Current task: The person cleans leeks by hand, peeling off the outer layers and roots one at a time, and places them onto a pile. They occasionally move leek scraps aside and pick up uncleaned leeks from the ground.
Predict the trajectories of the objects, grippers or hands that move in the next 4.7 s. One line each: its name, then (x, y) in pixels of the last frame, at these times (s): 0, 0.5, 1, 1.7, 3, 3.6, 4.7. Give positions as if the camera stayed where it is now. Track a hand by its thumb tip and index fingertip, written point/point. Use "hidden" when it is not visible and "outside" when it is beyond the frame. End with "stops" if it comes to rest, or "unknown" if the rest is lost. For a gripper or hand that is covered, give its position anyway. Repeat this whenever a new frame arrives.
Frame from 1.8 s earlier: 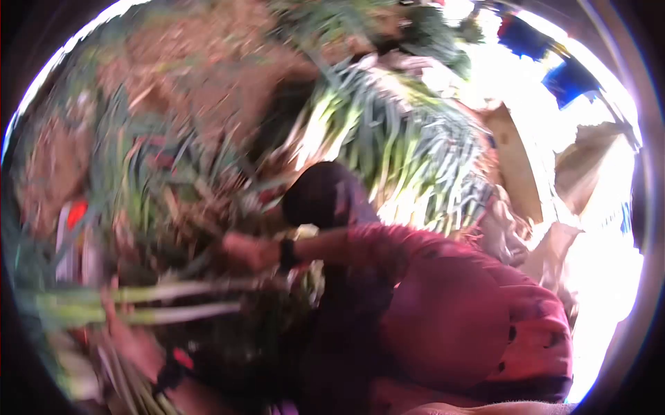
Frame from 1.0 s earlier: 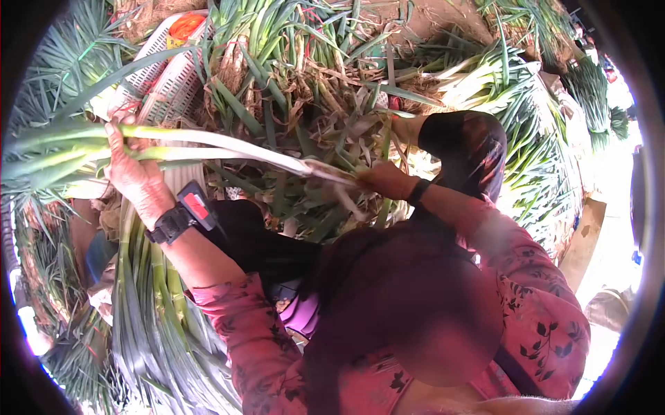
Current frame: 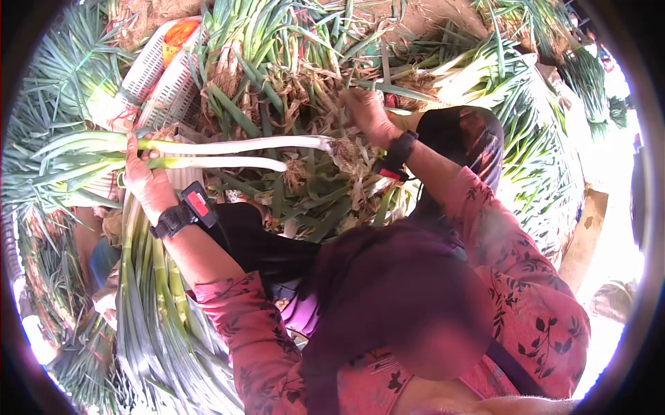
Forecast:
pair of leeks: (151, 151) (171, 142) (137, 156) (140, 94) hidden hidden hidden
left hand: (129, 132)/(130, 132) (139, 126)/(147, 121) (144, 146)/(139, 153) (102, 90)/(116, 72) (225, 84)/(235, 88) (210, 90)/(226, 105) (227, 94)/(226, 88)
right hand: (338, 100)/(336, 105) (321, 183)/(320, 169) (444, 235)/(441, 227) (329, 118)/(338, 116) (371, 60)/(372, 58) (326, 61)/(334, 64) (298, 152)/(289, 150)

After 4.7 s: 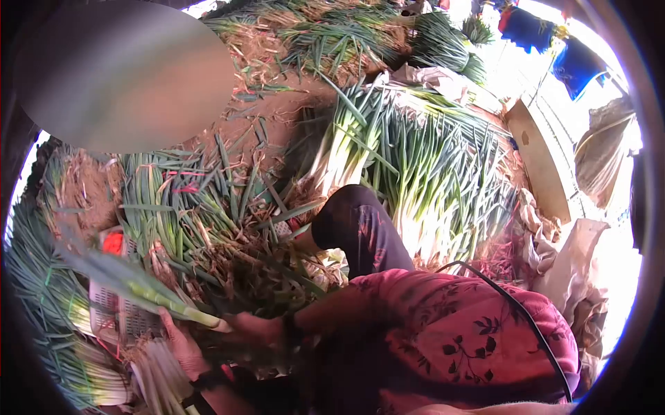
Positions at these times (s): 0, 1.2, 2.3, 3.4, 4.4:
long thick leek: (171, 304) (138, 353) (149, 293) (122, 253) (144, 321)
left hand: (166, 313)/(165, 305) (125, 351)/(127, 347) (164, 306)/(164, 307) (213, 334)/(225, 328) (137, 337)/(161, 328)
right hand: (224, 335)/(220, 334) (292, 325)/(272, 320) (236, 338)/(233, 326) (226, 296)/(225, 282) (226, 304)/(222, 299)

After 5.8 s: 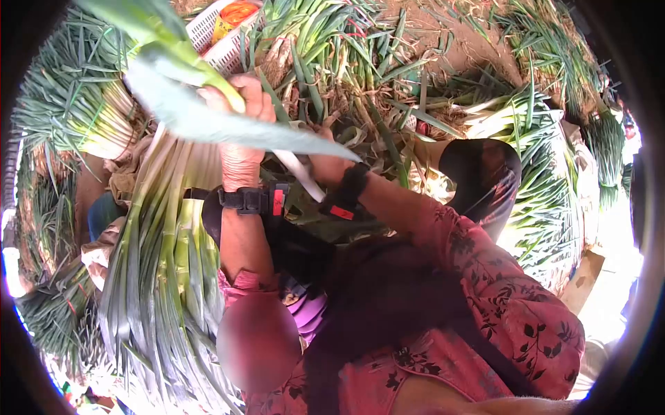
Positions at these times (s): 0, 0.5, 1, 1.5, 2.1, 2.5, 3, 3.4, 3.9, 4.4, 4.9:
long thick leek: (223, 90) (183, 112) (206, 98) (213, 104) (203, 96) (178, 122) (207, 86) (243, 82) (54, 249) (135, 201) (135, 201)
left hand: (201, 88)/(244, 87) (144, 115)/(192, 85) (191, 88)/(207, 70) (204, 87)/(205, 82) (192, 93)/(203, 83) (152, 118)/(167, 102) (191, 91)/(210, 86) (244, 80)/(246, 82) (41, 241)/(46, 217) (148, 233)/(147, 217) (172, 236)/(154, 206)
right hand: (303, 151)/(296, 135) (331, 162)/(329, 152) (308, 163)/(300, 148) (297, 157)/(301, 143) (308, 146)/(314, 144) (376, 172)/(374, 166) (349, 218)/(346, 207) (340, 168)/(336, 158) (135, 144)/(120, 145) (182, 136)/(177, 138) (180, 157)/(183, 152)

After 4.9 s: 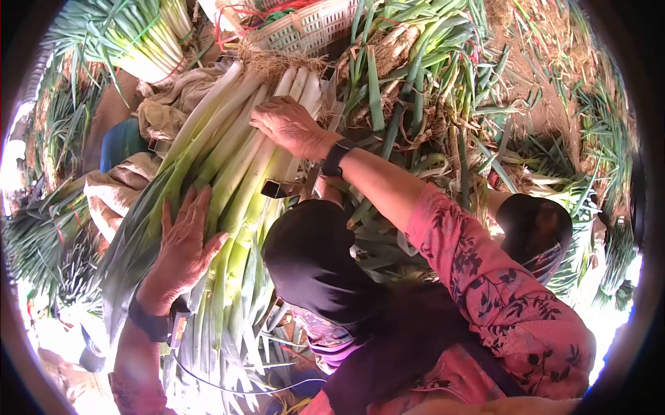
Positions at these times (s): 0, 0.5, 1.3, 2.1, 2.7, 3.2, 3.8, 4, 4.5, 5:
leek with spreading green leaves: hidden hidden hidden (436, 79) (429, 102) (441, 143) (486, 133) (502, 156) (486, 143) (448, 126)
left hand: (221, 237)/(203, 189) (231, 242)/(219, 189) (477, 162)/(474, 137) (454, 184)/(460, 145) (462, 205)/(471, 167) (460, 171)/(461, 146) (479, 132)/(471, 115) (489, 145)/(480, 129) (468, 131)/(461, 130) (465, 139)/(432, 88)
right hand: (254, 126)/(260, 121) (263, 132)/(263, 125) (455, 129)/(456, 126) (412, 103)/(408, 97) (409, 98)/(405, 105) (425, 145)/(423, 151) (478, 222)/(467, 211) (498, 250)/(484, 254) (473, 244)/(467, 246) (441, 214)/(445, 209)

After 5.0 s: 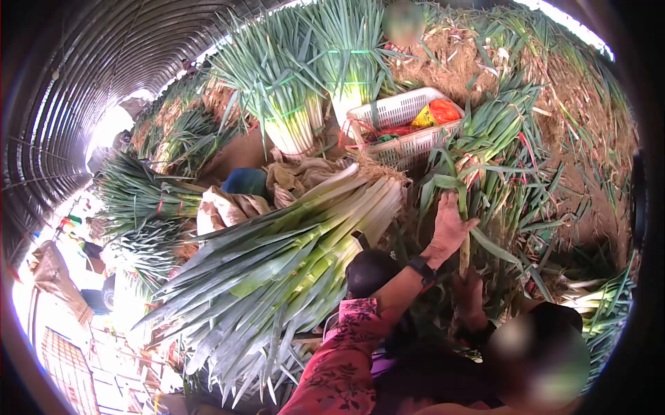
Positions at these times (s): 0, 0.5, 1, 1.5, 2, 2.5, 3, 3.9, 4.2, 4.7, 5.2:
leek with spreading green leaves: (463, 213) (469, 219) (481, 214) (452, 197) (438, 197) (443, 196) (448, 197) (444, 193) (445, 193) (400, 172) (437, 179)
left hand: (475, 222)/(455, 189) (467, 228)/(471, 216) (502, 294)/(508, 286) (456, 180)/(462, 180) (436, 173)/(442, 177) (440, 175)/(446, 175) (447, 178)/(457, 181) (447, 178)/(461, 176) (448, 181)/(463, 184) (395, 152)/(412, 160) (437, 170)/(452, 175)
right hand: (457, 274)/(461, 272) (456, 278)/(458, 286) (470, 257)/(475, 253) (457, 267)/(469, 256) (446, 278)/(446, 271) (458, 243)/(464, 235) (467, 238)/(465, 244) (474, 249)/(470, 243) (486, 234)/(477, 235) (458, 322)/(459, 316) (443, 263)/(447, 258)

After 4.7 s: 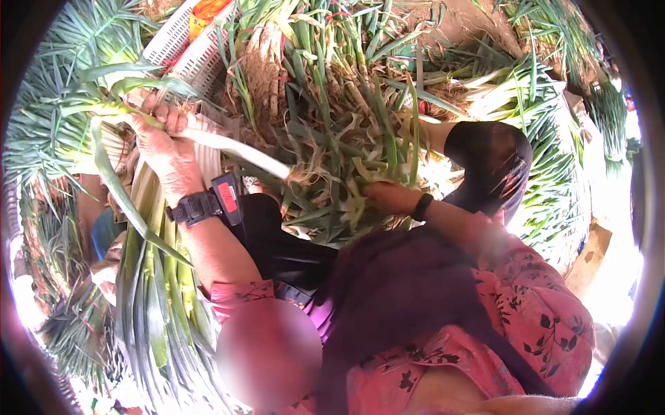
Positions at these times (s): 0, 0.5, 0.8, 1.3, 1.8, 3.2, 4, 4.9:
leek with spreading green leaves: (151, 121) (189, 90) (193, 75) (249, 114) (116, 299) (133, 234) hidden hidden
left hand: (127, 110)/(154, 96) (174, 84)/(204, 69) (176, 79)/(222, 61) (243, 93)/(251, 86) (113, 329)/(122, 307) (143, 232)/(137, 226) (139, 280)/(133, 262) (300, 98)/(297, 72)
right hand: (364, 199)/(362, 191) (280, 172)/(283, 159) (353, 183)/(342, 174) (297, 192)/(286, 187) (128, 218)/(118, 223) (158, 169)/(157, 170) (317, 129)/(311, 121) (357, 101)/(364, 94)

